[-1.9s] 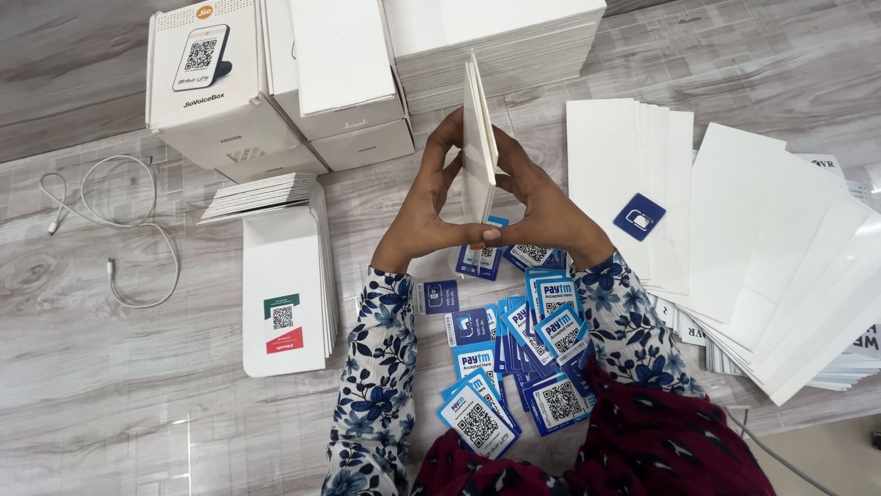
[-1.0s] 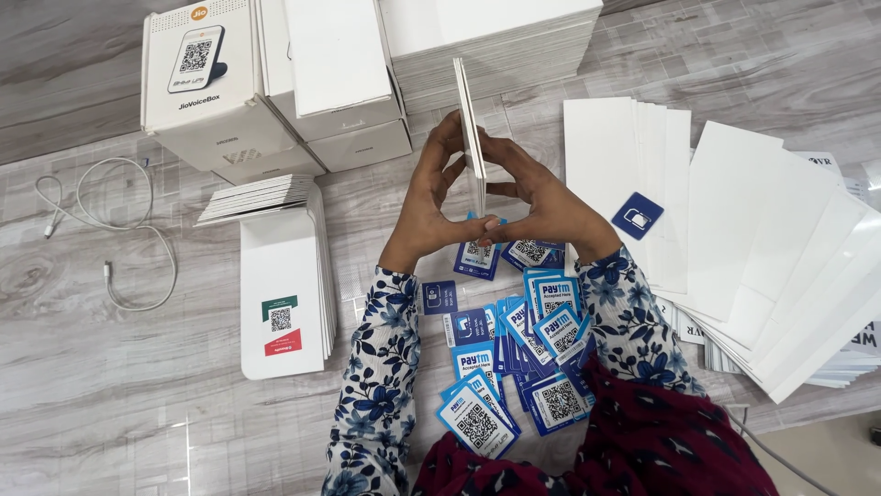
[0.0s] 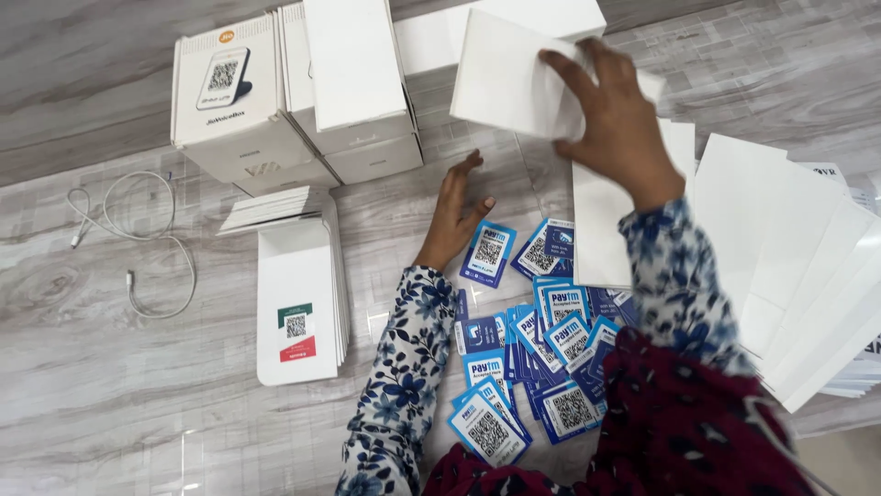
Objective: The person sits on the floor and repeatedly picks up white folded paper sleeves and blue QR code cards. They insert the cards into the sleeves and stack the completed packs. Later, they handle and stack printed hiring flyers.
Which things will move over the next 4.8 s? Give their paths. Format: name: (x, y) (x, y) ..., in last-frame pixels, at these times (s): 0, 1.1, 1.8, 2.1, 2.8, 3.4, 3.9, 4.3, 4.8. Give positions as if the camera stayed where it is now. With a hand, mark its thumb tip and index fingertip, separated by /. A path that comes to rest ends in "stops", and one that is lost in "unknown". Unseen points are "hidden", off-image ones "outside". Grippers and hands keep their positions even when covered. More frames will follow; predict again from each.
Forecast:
bundle of white envelopes: (551, 83) (494, 21) (499, 35) (499, 35) (499, 35) (499, 35) (499, 35) (499, 35) hidden
bundle of white envelopes: (606, 214) (606, 214) (601, 202) (596, 200) (595, 144) (505, 158) (491, 163) (475, 169) (518, 38)
dark blue SIM icon card: hidden hidden hidden (650, 224) (596, 186) (546, 150) stops
left hand: (493, 201)/(476, 158) (489, 191)/(474, 155) (513, 208)/(507, 174) (524, 216)/(521, 180) (522, 197)/(517, 150) (516, 245)/(486, 131) (510, 237)/(489, 133) (495, 240)/(467, 129) (467, 179)/(473, 171)
right hand: (557, 146)/(548, 57) (500, 59)/outside (561, 208)/(619, 154) (565, 212)/(607, 152) (564, 185)/(646, 87) (501, 264)/(503, 151) (498, 267)/(493, 161) (495, 260)/(489, 167) (549, 81)/(522, 19)

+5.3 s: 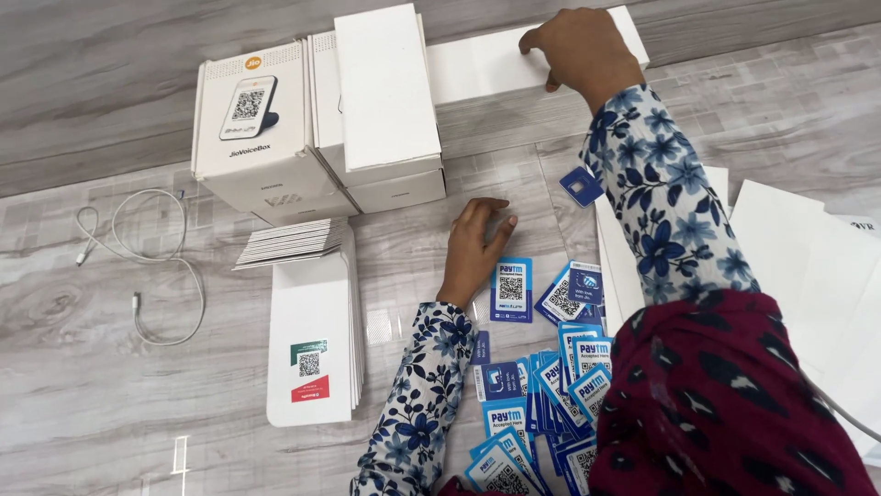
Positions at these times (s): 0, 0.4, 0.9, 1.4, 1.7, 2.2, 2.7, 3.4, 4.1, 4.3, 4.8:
bundle of white envelopes: (534, 55) (540, 72) (540, 72) (540, 72) (540, 72) (540, 72) (540, 72) (540, 72) (540, 72) (540, 72) hidden
bundle of white envelopes: (619, 255) (619, 255) (647, 256) (677, 242) (675, 217) (534, 260) (529, 254) (522, 199) (525, 211) (513, 214) (574, 99)
left hand: (513, 218)/(506, 206) (508, 220)/(504, 204) (506, 224)/(500, 210) (520, 227)/(518, 208) (541, 226)/(544, 200) (506, 213)/(551, 214) (504, 212)/(538, 204) (555, 266)/(515, 175) (568, 286)/(513, 175) (565, 295)/(500, 180) (509, 219)/(496, 190)
right hand: (552, 81)/(530, 44) (571, 136)/(588, 79) (598, 248)/(638, 189) (635, 225)/(694, 160) (642, 220)/(697, 151) (586, 233)/(623, 200) (611, 241)/(655, 181) (518, 314)/(543, 198) (530, 315)/(526, 210) (531, 308)/(525, 220) (594, 143)/(568, 75)

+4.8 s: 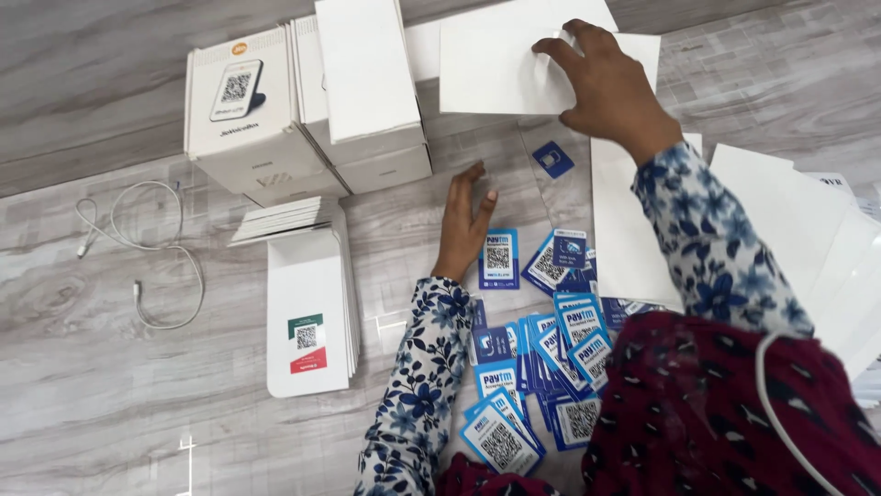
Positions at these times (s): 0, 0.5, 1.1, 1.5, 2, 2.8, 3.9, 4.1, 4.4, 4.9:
bundle of white envelopes: (548, 69) (513, 26) (515, 27) (514, 39) stops
left hand: (493, 191)/(481, 165) (511, 190)/(486, 161) stops
right hand: (571, 114)/(542, 48) (525, 67)/(503, 24) (591, 58)/(619, 36) (591, 53)/(619, 34) (631, 48)/(626, 42) (627, 67)/(627, 41) (607, 59)/(622, 29) (606, 37)/(625, 33) (603, 38)/(625, 41) (590, 191)/(634, 139)

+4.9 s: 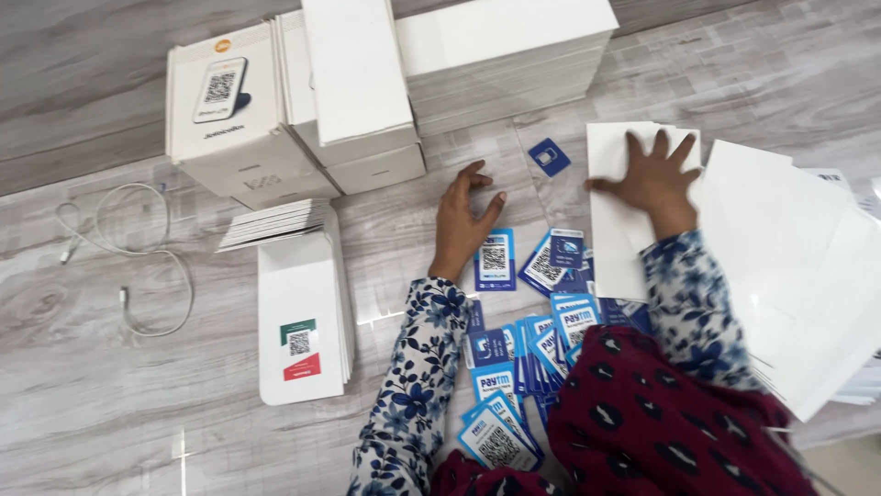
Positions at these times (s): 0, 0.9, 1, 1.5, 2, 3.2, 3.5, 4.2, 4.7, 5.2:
bundle of white envelopes: (628, 209) (580, 194) (574, 185) (530, 188) (526, 182) (453, 165) (458, 164) (523, 131) (527, 104) (537, 42)
left hand: (503, 195)/(482, 163) (542, 214)/(531, 151) (567, 261)/(541, 155) (539, 271)/(507, 143) (542, 266)/(503, 140) (507, 190)/(424, 141) (510, 189)/(421, 144) (492, 200)/(482, 176) (506, 209)/(499, 190) (505, 205)/(500, 189)
right hand: (584, 187)/(627, 133) (552, 216)/(593, 124) (548, 246)/(606, 135) (529, 272)/(558, 137) (524, 277)/(519, 149) (519, 214)/(511, 189) (521, 212)/(512, 188) (548, 147)/(539, 121) (570, 103)/(552, 90) (550, 70)/(537, 46)

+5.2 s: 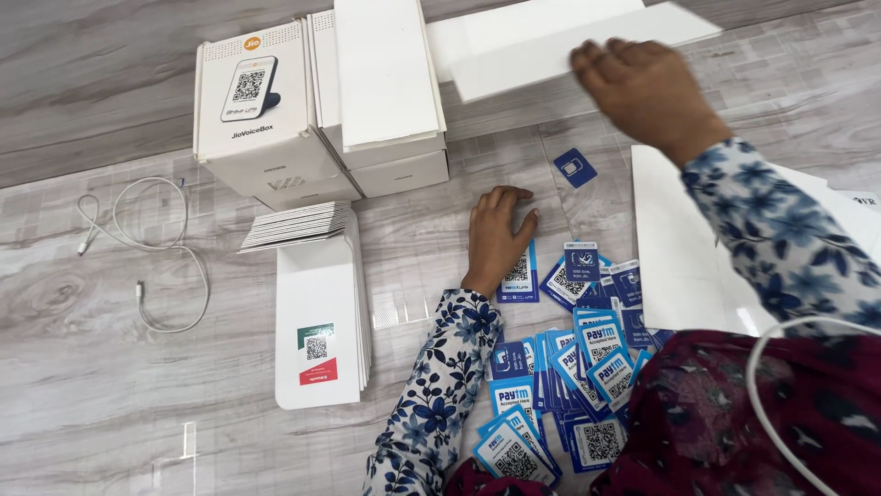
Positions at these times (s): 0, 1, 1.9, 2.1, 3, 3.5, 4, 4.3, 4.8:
bundle of white envelopes: (581, 51) (539, 31) stops
bundle of white envelopes: (743, 255) (743, 255) (743, 255) (743, 255) (743, 255) (743, 255) (743, 255) (819, 286) (698, 261)
right hand: (591, 79)/(579, 55) (550, 65)/outside (599, 92)/(667, 28) (608, 107)/(675, 31) (622, 158)/(686, 91) (617, 105)/(640, 35) (622, 209)/(651, 153) (746, 256)/(816, 227) (700, 245)/(735, 203)

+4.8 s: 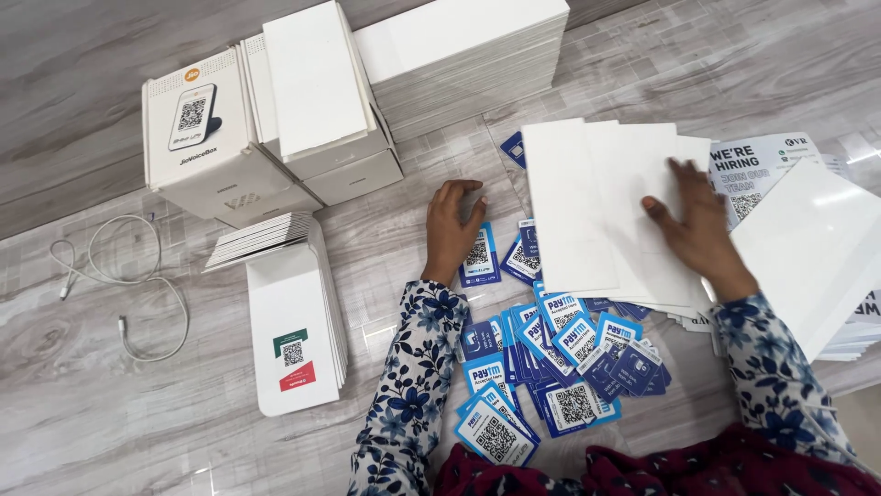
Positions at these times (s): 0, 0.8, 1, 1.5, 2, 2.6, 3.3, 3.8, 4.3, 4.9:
bundle of white envelopes: (633, 218) (622, 219) (618, 219) (606, 221) (593, 219) (540, 211) (503, 215) (500, 201) (517, 211) (509, 162)
pile of printed hiring flyers: (778, 234) (778, 234) (778, 234) (778, 234) (759, 239) (706, 239) stops
left hand: (485, 199)/(480, 187) (487, 201)/(483, 189) (491, 201)/(487, 189) (485, 199)/(482, 188) (486, 202)/(482, 188) (483, 206)/(465, 179) (479, 201)/(431, 163) (476, 196)/(426, 165) (480, 192)/(439, 170) (474, 208)/(462, 177)
right hand: (643, 205)/(674, 161) (670, 213)/(705, 177) (747, 224)/(821, 203) (600, 209)/(612, 169) (678, 187)/(734, 165) (539, 204)/(570, 152) (488, 218)/(519, 134) (506, 185)/(518, 153) (530, 184)/(545, 158) (527, 174)/(543, 133)

